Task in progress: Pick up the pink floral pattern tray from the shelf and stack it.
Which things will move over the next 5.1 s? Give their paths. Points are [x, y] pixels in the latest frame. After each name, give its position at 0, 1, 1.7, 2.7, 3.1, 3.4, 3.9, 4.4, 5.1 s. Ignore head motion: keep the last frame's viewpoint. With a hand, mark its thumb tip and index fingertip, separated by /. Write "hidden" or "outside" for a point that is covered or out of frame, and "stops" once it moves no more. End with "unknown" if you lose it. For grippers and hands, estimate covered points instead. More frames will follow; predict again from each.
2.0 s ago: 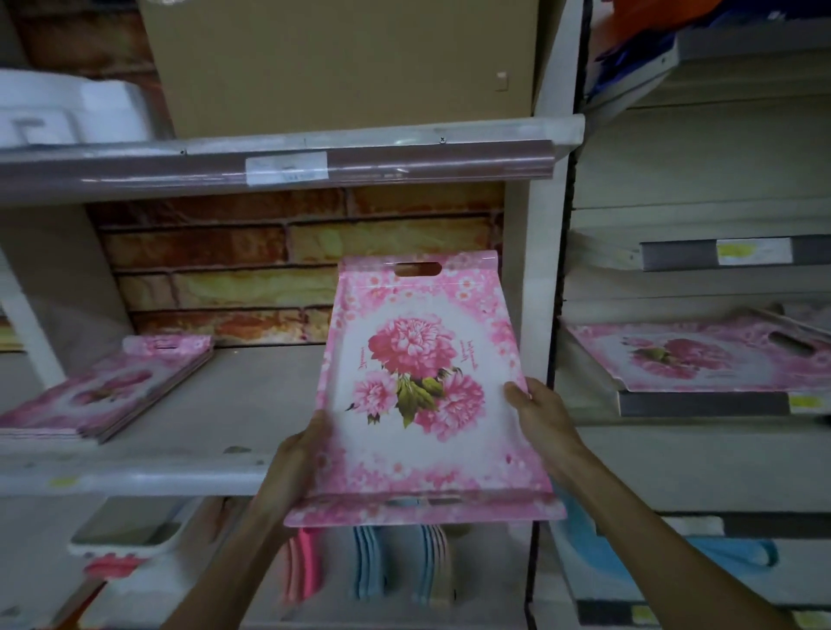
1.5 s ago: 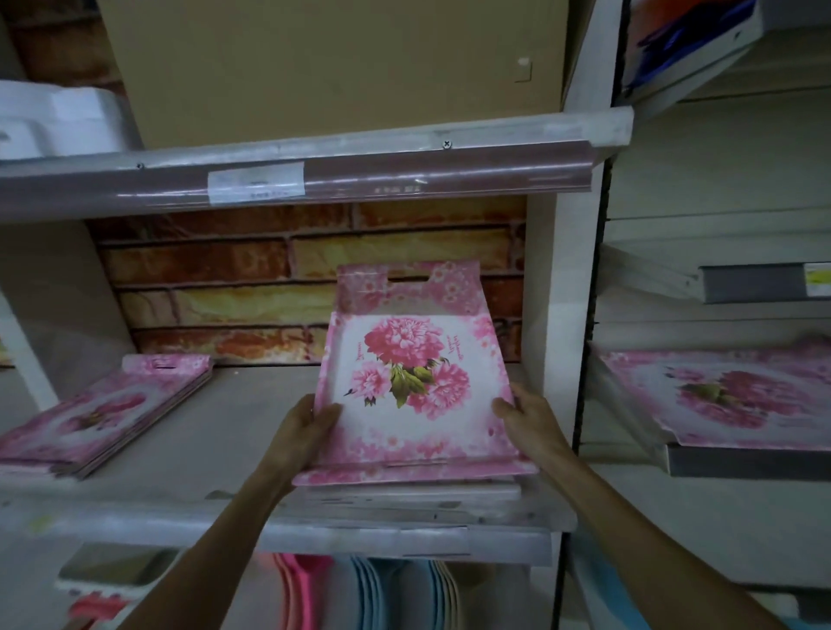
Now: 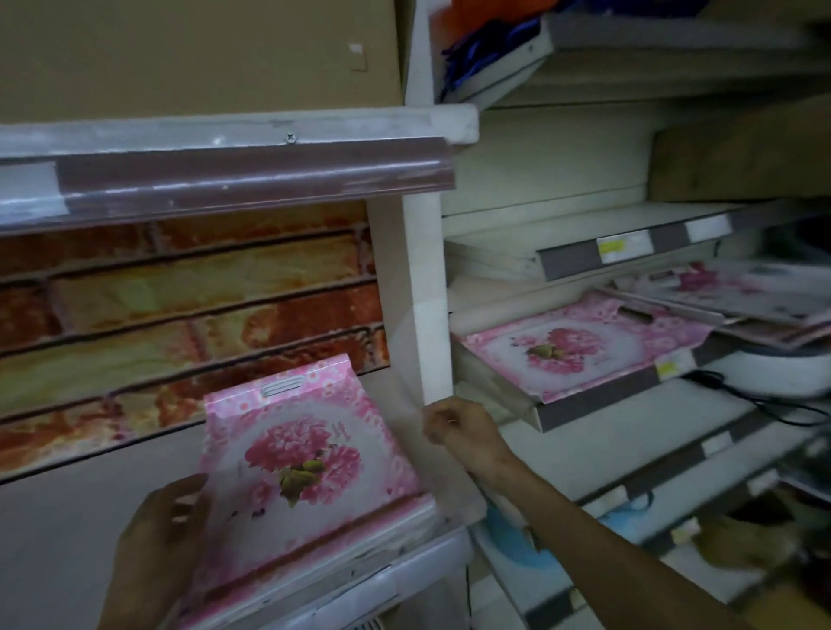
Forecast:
pink peony tray: [309, 474] [398, 424] stops
white tray with pink orchids: [740, 286] [740, 286] [782, 281] [787, 272] [821, 277] [824, 319] [786, 387] [680, 509] outside
left hand: [208, 504]/[209, 485] [657, 364]/[674, 359] outside outside [780, 275]/[789, 274] [779, 283]/[770, 285] [767, 390]/[738, 364] outside/[702, 535] outside
right hand: [429, 424]/[422, 425] outside outside outside outside outside outside outside/[815, 402] [571, 521]/[523, 519]

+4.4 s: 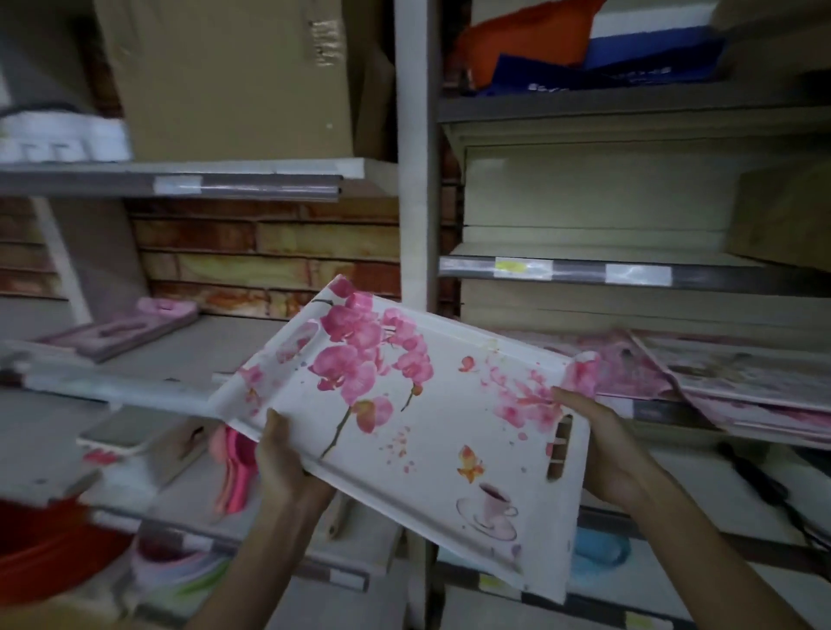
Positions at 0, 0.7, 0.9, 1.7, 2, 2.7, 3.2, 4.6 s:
white tray with pink orchids: [409, 429] [201, 397] [207, 358] [274, 308] [289, 316] [298, 341] [299, 345] [308, 340]
left hand: [285, 405]/[324, 382] [99, 359]/[146, 355] [157, 361]/[181, 355] [224, 313]/[232, 314] [244, 318]/[247, 314] [258, 336]/[268, 338] [258, 336]/[270, 337] [432, 343]/[437, 346]
right hand: [547, 393]/[522, 403] [327, 384]/[322, 381] [303, 368]/[302, 361] [334, 297]/[334, 309] [345, 319]/[348, 327] [353, 344]/[352, 349] [357, 350]/[357, 356] [517, 354]/[515, 360]

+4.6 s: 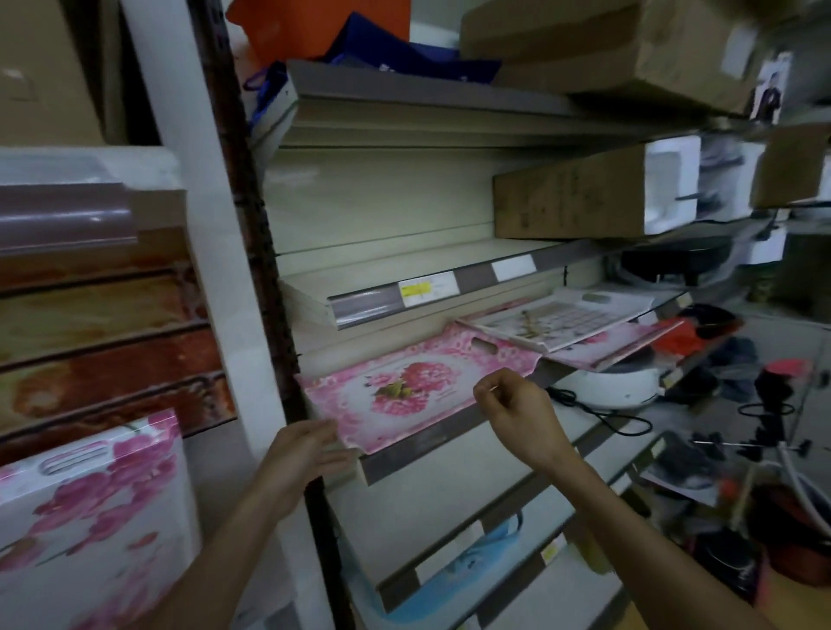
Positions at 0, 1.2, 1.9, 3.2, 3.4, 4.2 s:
pink peony tray: [413, 386] [420, 390] [395, 477] [88, 566] [25, 528] [25, 571]
left hand: [338, 426]/[344, 426] [381, 415]/[385, 401] [297, 547]/[281, 524] outside outside outside
right hand: [479, 387]/[479, 395] [520, 362]/[508, 374] [509, 435]/[491, 431] [213, 444]/[205, 443] [190, 477]/[187, 454] [190, 528]/[167, 536]

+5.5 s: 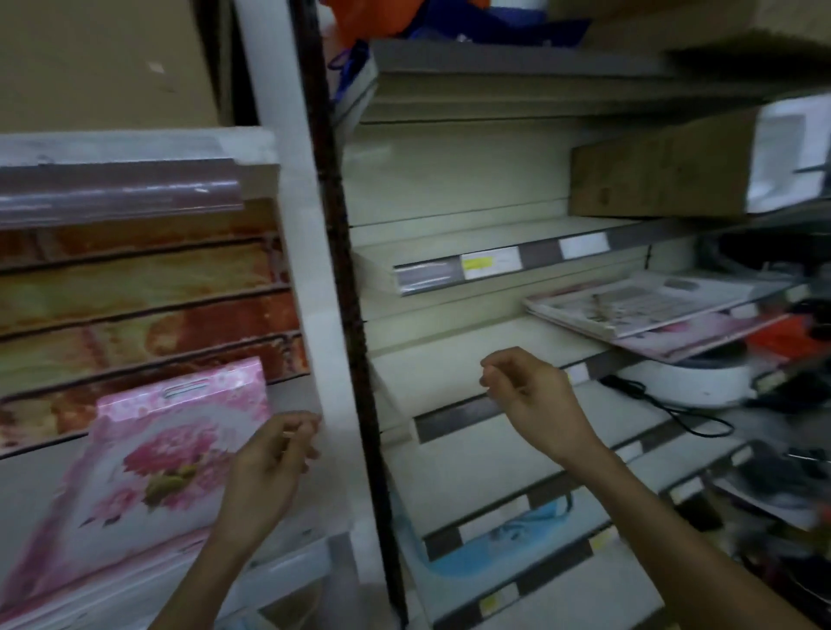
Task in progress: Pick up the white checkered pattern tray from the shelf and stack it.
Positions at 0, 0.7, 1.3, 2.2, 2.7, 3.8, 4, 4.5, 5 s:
white checkered floral tray: [636, 301] [636, 301] [629, 296] [633, 294] [664, 293] [754, 468] [686, 473] [430, 545] [184, 588]
left hand: [306, 425]/[320, 424] [551, 383]/[562, 377] [605, 332]/[614, 319] [616, 316]/[638, 309] [675, 295]/[688, 296] [678, 464]/[688, 462] [615, 522]/[633, 511] outside outside
right hand: [491, 372]/[483, 373] [717, 298]/[709, 298] [700, 280]/[691, 285] [690, 300]/[682, 297] [750, 291]/[736, 285] outside outside [557, 461]/[536, 442] [287, 547]/[284, 507]

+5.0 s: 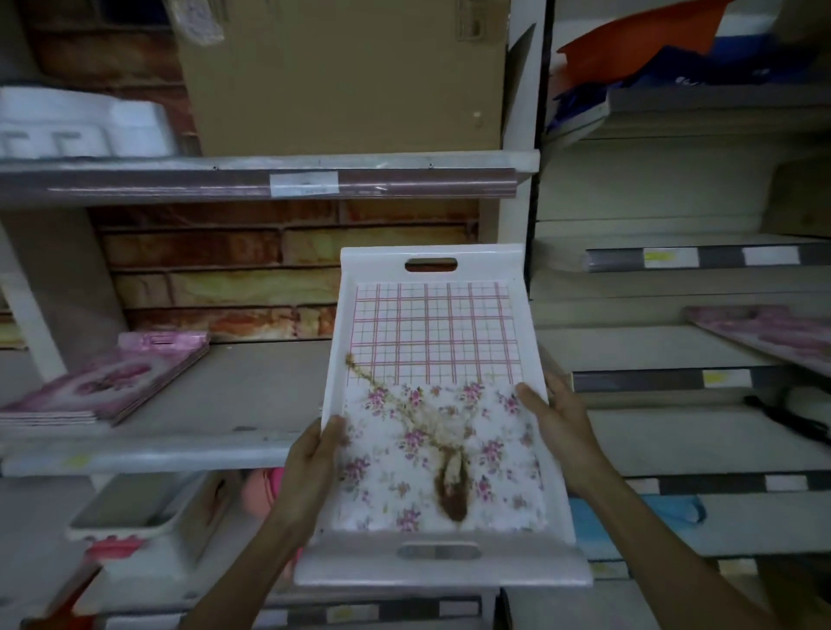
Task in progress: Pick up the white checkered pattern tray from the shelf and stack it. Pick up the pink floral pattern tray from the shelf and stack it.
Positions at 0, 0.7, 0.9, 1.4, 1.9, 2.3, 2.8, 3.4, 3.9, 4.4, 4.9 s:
white checkered floral tray: [438, 409] [404, 333] [396, 329] [396, 354] [398, 371] [401, 374] [407, 365] stops
pink peony tray: [773, 333] [773, 333] [773, 333] [773, 333] [773, 333] [773, 333] [773, 333] [773, 333] [773, 333] [773, 333] outside
left hand: [339, 417]/[356, 417] [343, 341]/[331, 331] [338, 332]/[328, 321] [342, 358]/[340, 350] [343, 371]/[347, 366] [342, 374]/[342, 370] [359, 322]/[363, 317] [525, 299]/[538, 295] [684, 309]/[697, 304] [734, 304]/[742, 300] [735, 325]/[725, 327]
right hand: [519, 387]/[515, 370] [474, 329]/[475, 315] [462, 326]/[462, 317] [454, 349]/[450, 343] [451, 364]/[449, 358] [450, 366]/[452, 358] [479, 352]/[479, 354] [658, 375]/[654, 382] outside outside outside

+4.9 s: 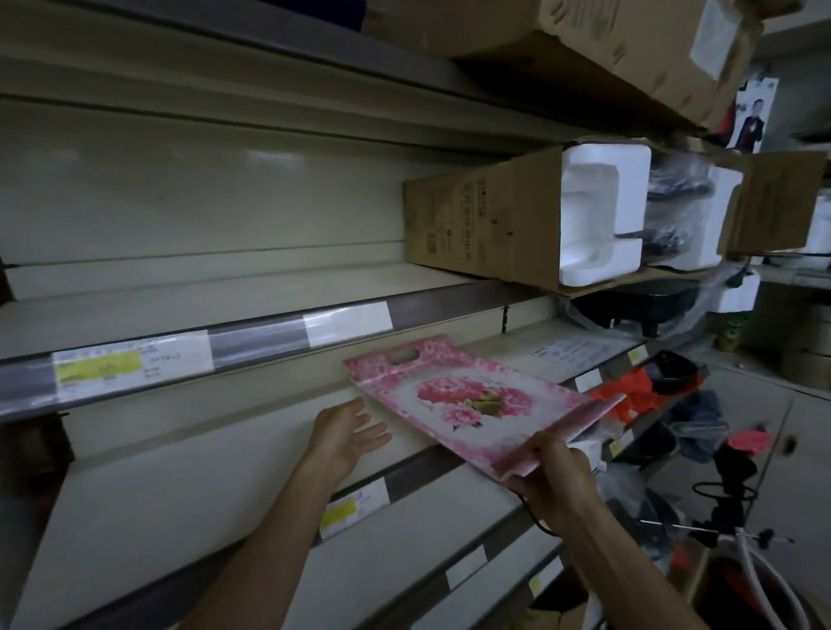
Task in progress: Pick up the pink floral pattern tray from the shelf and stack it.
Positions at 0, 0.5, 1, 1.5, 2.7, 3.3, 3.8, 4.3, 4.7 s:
pink peony tray: [474, 403] [473, 423] [416, 522] outside hidden hidden outside outside outside
left hand: [368, 405]/[366, 403] [360, 395]/[394, 396] [258, 597]/[276, 543] unknown
right hand: [520, 452]/[518, 449] [575, 479]/[562, 465] [579, 581]/[546, 546] outside unknown

